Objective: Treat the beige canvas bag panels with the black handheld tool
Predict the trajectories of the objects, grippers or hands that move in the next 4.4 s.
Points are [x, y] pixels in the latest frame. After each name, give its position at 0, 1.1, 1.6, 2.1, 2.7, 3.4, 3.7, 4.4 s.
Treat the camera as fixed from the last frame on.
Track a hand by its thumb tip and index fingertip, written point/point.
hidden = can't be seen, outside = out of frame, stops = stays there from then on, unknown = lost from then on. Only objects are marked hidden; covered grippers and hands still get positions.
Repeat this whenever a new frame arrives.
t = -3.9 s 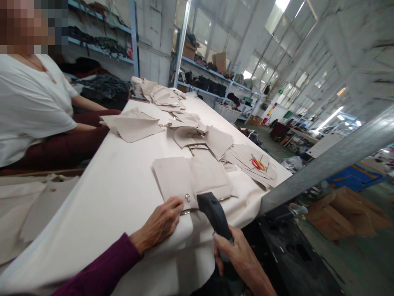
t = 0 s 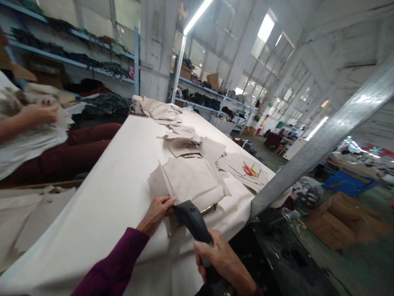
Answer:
left hand: [179, 198]/[176, 208] [174, 199]/[175, 204] [161, 184]/[156, 189] [166, 180]/[171, 173] [170, 180]/[174, 172] [169, 182]/[173, 175] [170, 183]/[168, 186] [168, 207]/[172, 203]
right hand: [195, 243]/[197, 249] [235, 213]/[237, 228] unknown

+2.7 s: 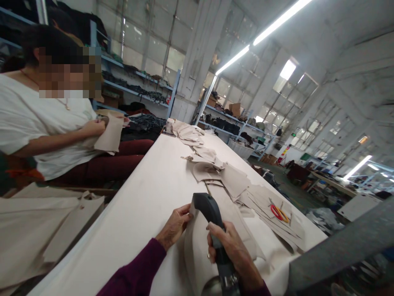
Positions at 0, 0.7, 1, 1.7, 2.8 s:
left hand: [197, 216]/[201, 205] [196, 216]/[199, 208] [194, 217]/[191, 220] [191, 250]/[193, 244] [234, 244]/[238, 238]
right hand: [210, 222]/[209, 230] [212, 227]/[212, 237] [233, 268]/[232, 287] outside outside

